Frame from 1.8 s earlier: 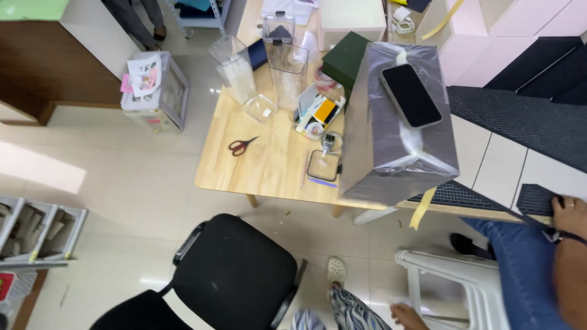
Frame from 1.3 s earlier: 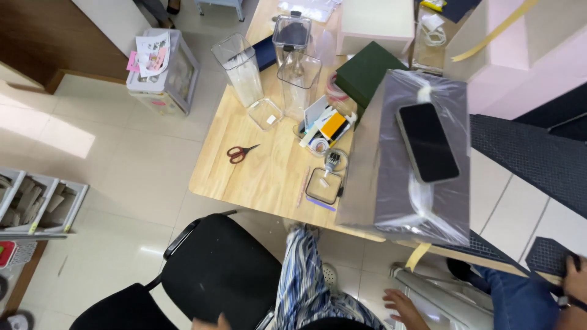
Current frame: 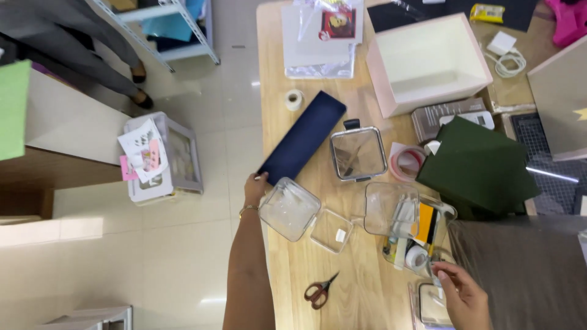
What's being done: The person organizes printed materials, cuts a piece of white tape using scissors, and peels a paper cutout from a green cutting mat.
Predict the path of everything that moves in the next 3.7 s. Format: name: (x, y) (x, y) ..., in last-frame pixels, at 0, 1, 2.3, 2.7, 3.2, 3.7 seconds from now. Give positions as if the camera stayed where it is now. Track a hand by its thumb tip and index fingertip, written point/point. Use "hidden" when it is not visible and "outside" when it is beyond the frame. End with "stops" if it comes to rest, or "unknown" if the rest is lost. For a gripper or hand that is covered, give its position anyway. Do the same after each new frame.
long navy blue tray: (302, 138) outside (348, 314) stops
red-handled scissors: (320, 291) (320, 291) (392, 274) (426, 234) stops
clear square container lid: (331, 230) (331, 230) (339, 224) (341, 234) (345, 253) (337, 244)
small white plastic latch clip: (340, 236) (340, 236) (340, 236) (340, 236) (340, 236) (337, 286)
left hand: (265, 173)/(259, 175) outside (337, 246)/(337, 232) (353, 253)/(356, 248) (331, 257)/(332, 246) (328, 263)/(351, 230)
right hand: (444, 273)/(436, 268) (343, 268)/(338, 259) (410, 277)/(409, 274) (442, 259)/(444, 256) (372, 277)/(368, 269) (341, 285)/(337, 280)

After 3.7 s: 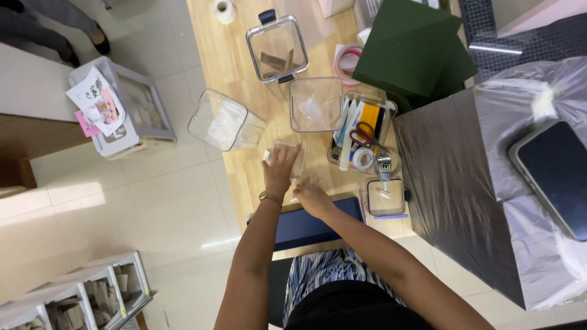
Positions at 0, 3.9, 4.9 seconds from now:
clear square container lid: (288, 159) (335, 207) (357, 221)
green cutting mat: hidden (107, 197) (228, 284)
white paper strip with cut lettering: hidden (147, 187) (251, 308)
left hand: (283, 179)/(298, 143) (156, 231)/(160, 225) outside
right hand: (296, 196)/(293, 193) (352, 189)/(348, 193) (372, 210)/(369, 214)

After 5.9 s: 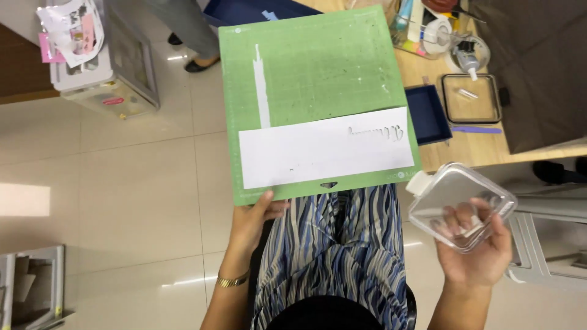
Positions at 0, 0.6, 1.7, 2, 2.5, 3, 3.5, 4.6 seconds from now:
clear square container lid: (461, 207) (356, 238) (355, 235) (357, 234) (357, 234) (358, 234) (356, 233) (317, 80)
small white plastic latch clip: (471, 227) hidden (400, 249) (402, 252) (400, 256) (400, 260) (398, 257) (341, 73)
left hand: (273, 194)/(277, 191) (377, 273)/(375, 206) (383, 280)/(379, 216) (383, 275)/(381, 220) (382, 272)/(387, 228) (381, 277)/(385, 232) (379, 274)/(387, 234) (348, 126)/(345, 58)
right hand: (495, 218)/(478, 205) (365, 231)/(356, 207) (400, 254)/(421, 226) (403, 254)/(417, 242) (402, 261)/(409, 246) (403, 266)/(411, 252) (399, 259)/(406, 250) (430, 220)/(424, 210)

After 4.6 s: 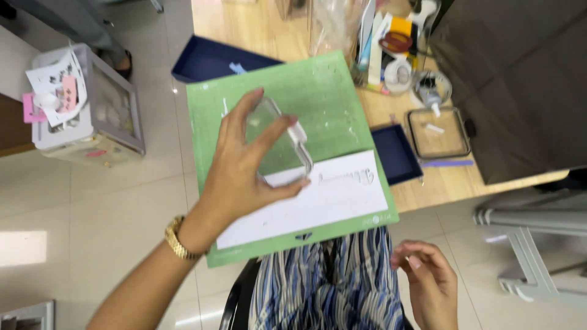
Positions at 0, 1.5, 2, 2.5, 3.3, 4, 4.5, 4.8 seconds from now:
clear square container lid: (273, 142) outside outside hidden hidden hidden hidden hidden
small white plastic latch clip: (296, 133) outside hidden hidden hidden hidden hidden hidden
white paper strip with cut lettering: (303, 200) (303, 200) (303, 200) (303, 200) (310, 199) (292, 212) (288, 216) (289, 219)
left hand: (310, 181)/(297, 120) outside outside unknown

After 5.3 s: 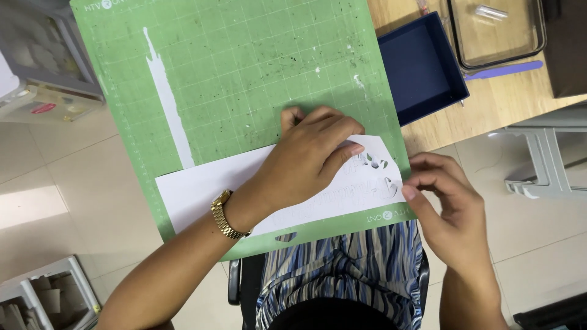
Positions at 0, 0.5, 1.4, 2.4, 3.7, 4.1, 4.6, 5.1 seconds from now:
left hand: (358, 146)/(355, 144) (358, 147)/(352, 146) (358, 151)/(358, 148) (360, 150)/(355, 147) (376, 191)/(364, 142) (374, 187)/(363, 140) (363, 178)/(365, 137) (364, 188)/(366, 138)
right hand: (405, 189)/(402, 186) (406, 199)/(398, 199) (400, 200)/(397, 176) (392, 196)/(392, 182) (387, 210)/(388, 206) (387, 210)/(386, 204) (390, 211)/(386, 199) (388, 210)/(382, 199)

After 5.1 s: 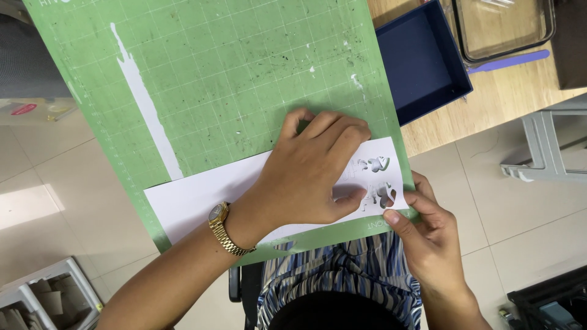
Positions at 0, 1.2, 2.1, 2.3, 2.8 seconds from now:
green cutting mat: (234, 103) (257, 112) (264, 113) stops
white paper strip with cut lettering: (277, 194) (291, 191) stops
left hand: (362, 191)/(363, 140) (361, 155)/(360, 144) stops
right hand: (387, 210)/(380, 200) (387, 186)/(395, 163) (378, 177)/(381, 164) (373, 180)/(377, 162) (371, 183)/(373, 163)

